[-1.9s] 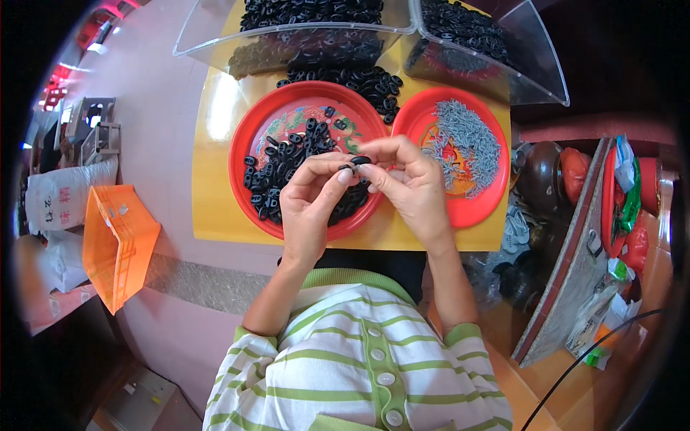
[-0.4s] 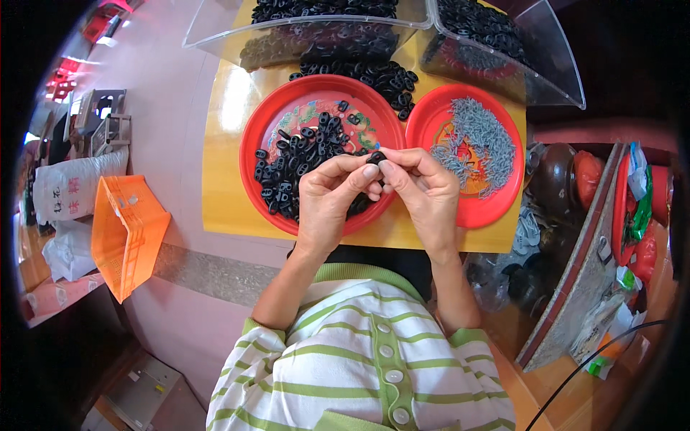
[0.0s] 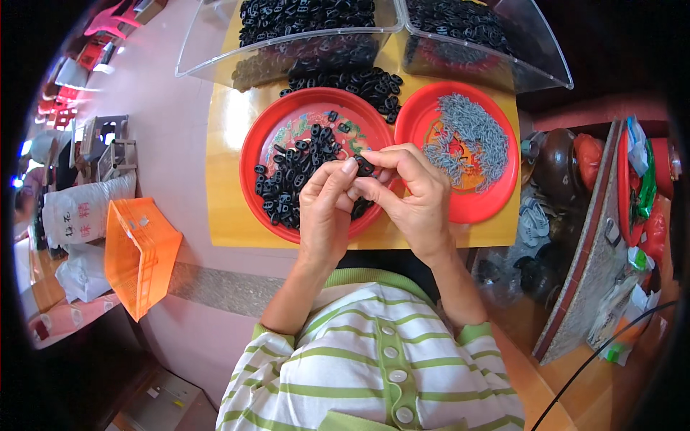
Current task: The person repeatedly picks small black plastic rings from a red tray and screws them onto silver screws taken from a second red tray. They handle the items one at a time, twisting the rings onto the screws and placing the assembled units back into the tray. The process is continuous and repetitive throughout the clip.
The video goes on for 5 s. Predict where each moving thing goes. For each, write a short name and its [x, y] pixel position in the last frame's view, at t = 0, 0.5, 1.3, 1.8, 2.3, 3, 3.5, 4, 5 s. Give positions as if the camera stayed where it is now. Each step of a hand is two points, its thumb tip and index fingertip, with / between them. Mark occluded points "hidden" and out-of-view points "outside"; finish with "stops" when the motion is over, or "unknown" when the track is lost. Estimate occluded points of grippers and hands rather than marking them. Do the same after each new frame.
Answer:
black oval plastic piece: [363, 166] [370, 183] hidden hidden hidden hidden hidden hidden hidden
black oval plastic piece: [344, 127] [344, 127] [344, 127] [358, 159] [373, 197] [389, 221] [360, 196] [355, 187] [346, 185]
small silver pin: hidden hidden hidden hidden hidden hidden hidden [399, 180] [354, 186]
left hand: [344, 166]/[354, 167] [362, 195]/[359, 171] [327, 133]/[329, 122] [341, 135]/[340, 128] [371, 202]/[366, 192] [384, 229]/[380, 221] [357, 199]/[359, 192] [346, 195]/[354, 181] [341, 189]/[351, 181]
right hand: [363, 182]/[369, 154] [374, 199]/[378, 175] [478, 27]/outside [430, 150]/[432, 148] [426, 160]/[431, 158] [425, 146]/[429, 143] [431, 140]/[431, 134] [408, 182]/[406, 177] [364, 184]/[360, 179]

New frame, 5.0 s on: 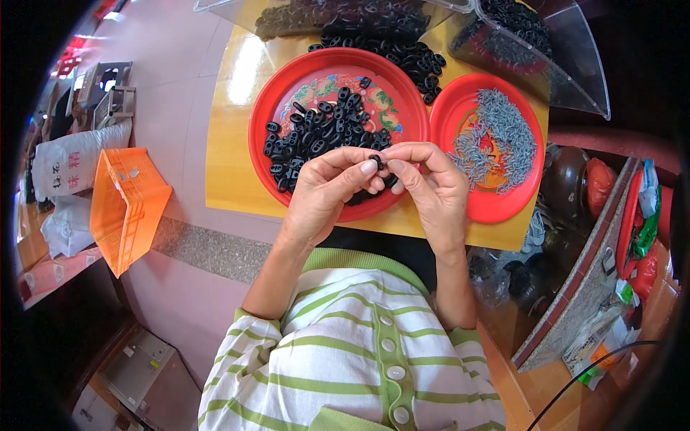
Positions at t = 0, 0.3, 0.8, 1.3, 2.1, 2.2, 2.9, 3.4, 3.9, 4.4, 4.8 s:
black oval plastic piece: [375, 161] [374, 166] [373, 162] [355, 165] [354, 174] [349, 171] [354, 152] [354, 142] [356, 145] [358, 146] [365, 149]
black oval plastic piece: hidden hidden hidden hidden [363, 100] [367, 103] [371, 136] [380, 135] [373, 133] [371, 141] [371, 146]
left hand: [368, 164]/[380, 156] [368, 170]/[378, 163] [367, 168]/[376, 160] [350, 168]/[359, 164] [351, 181]/[357, 173] [349, 176]/[354, 168] [349, 154]/[357, 146] [351, 144]/[360, 139] [356, 150]/[361, 145] [354, 151]/[361, 142] [360, 158]/[369, 145]
right hand: [397, 163]/[392, 156] [391, 167]/[389, 163] [390, 165]/[391, 157] [378, 149]/[371, 142] [365, 107]/[369, 98] [369, 107]/[372, 98] [386, 138]/[381, 126] [395, 137]/[389, 125] [387, 143]/[385, 129] [385, 147]/[383, 132] [382, 155]/[380, 140]

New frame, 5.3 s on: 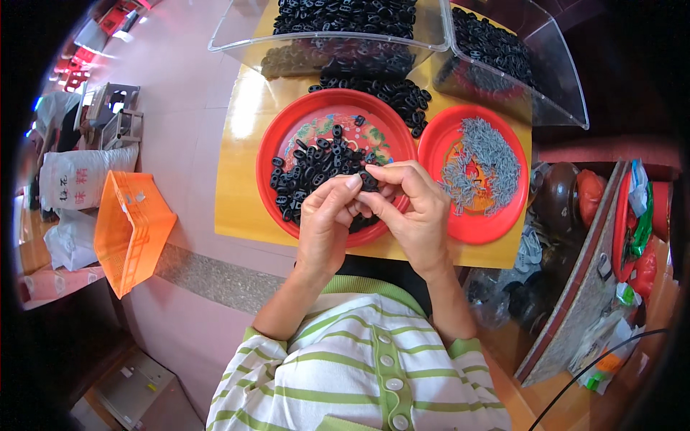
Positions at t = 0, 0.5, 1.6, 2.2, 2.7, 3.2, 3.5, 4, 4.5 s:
black oval plastic piece: [364, 181] [376, 215] hidden hidden hidden hidden hidden hidden hidden
black oval plastic piece: [369, 181] [380, 215] hidden hidden hidden hidden hidden hidden hidden
black oval plastic piece: [359, 121] [359, 121] hidden [390, 211] [398, 212] [414, 195] [423, 185] [437, 170] [390, 190]
small silver pin: hidden hidden hidden hidden [457, 163] [448, 181] [448, 181] [451, 172] [407, 193]
left hand: [347, 180]/[362, 180] [371, 225]/[371, 206] [358, 128]/[358, 118] [387, 220]/[388, 208] [399, 215]/[398, 206] [438, 189]/[439, 182] [442, 186]/[439, 179] [438, 172]/[440, 165] [390, 196]/[394, 185]
right hand: [366, 196]/[374, 171] [376, 229]/[381, 207] [470, 152]/[471, 148] [456, 148]/[463, 149] [464, 164]/[463, 165] [460, 178]/[455, 177] [458, 182]/[454, 180] [461, 177]/[458, 174] [420, 194]/[419, 187]

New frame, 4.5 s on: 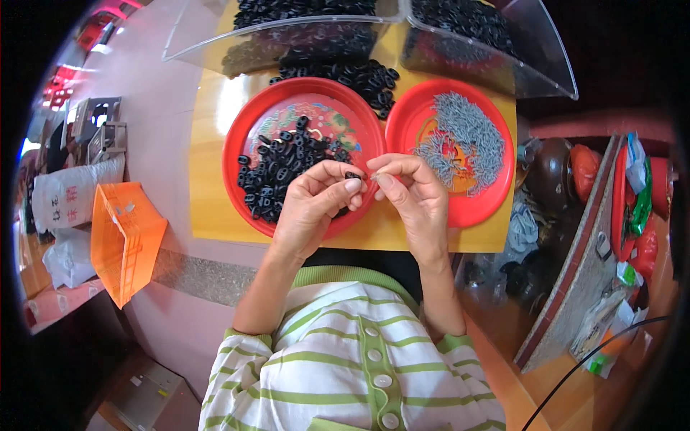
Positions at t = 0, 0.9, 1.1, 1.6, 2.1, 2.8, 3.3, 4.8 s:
black oval plastic piece: [353, 177] [338, 181] [338, 186] [324, 192] [311, 205] [309, 195] [319, 197] [330, 189]
small silver pin: [370, 178] [354, 178] [352, 187] [343, 195] hidden hidden hidden hidden
black oval plastic piece: hidden hidden hidden hidden [306, 122] [352, 165] [364, 183] [343, 183]
left hand: [353, 182]/[357, 171] [343, 184]/[355, 181] [341, 189]/[353, 188] [332, 194]/[344, 194] [324, 211]/[338, 207] [319, 200]/[333, 190] [326, 202]/[335, 189] [332, 193]/[343, 180]
right hand: [384, 179]/[383, 170] [364, 183]/[360, 177] [363, 186]/[359, 178] [350, 193]/[348, 183] [316, 126]/[308, 114] [357, 176]/[357, 156] [372, 188]/[371, 171] [357, 190]/[352, 174]

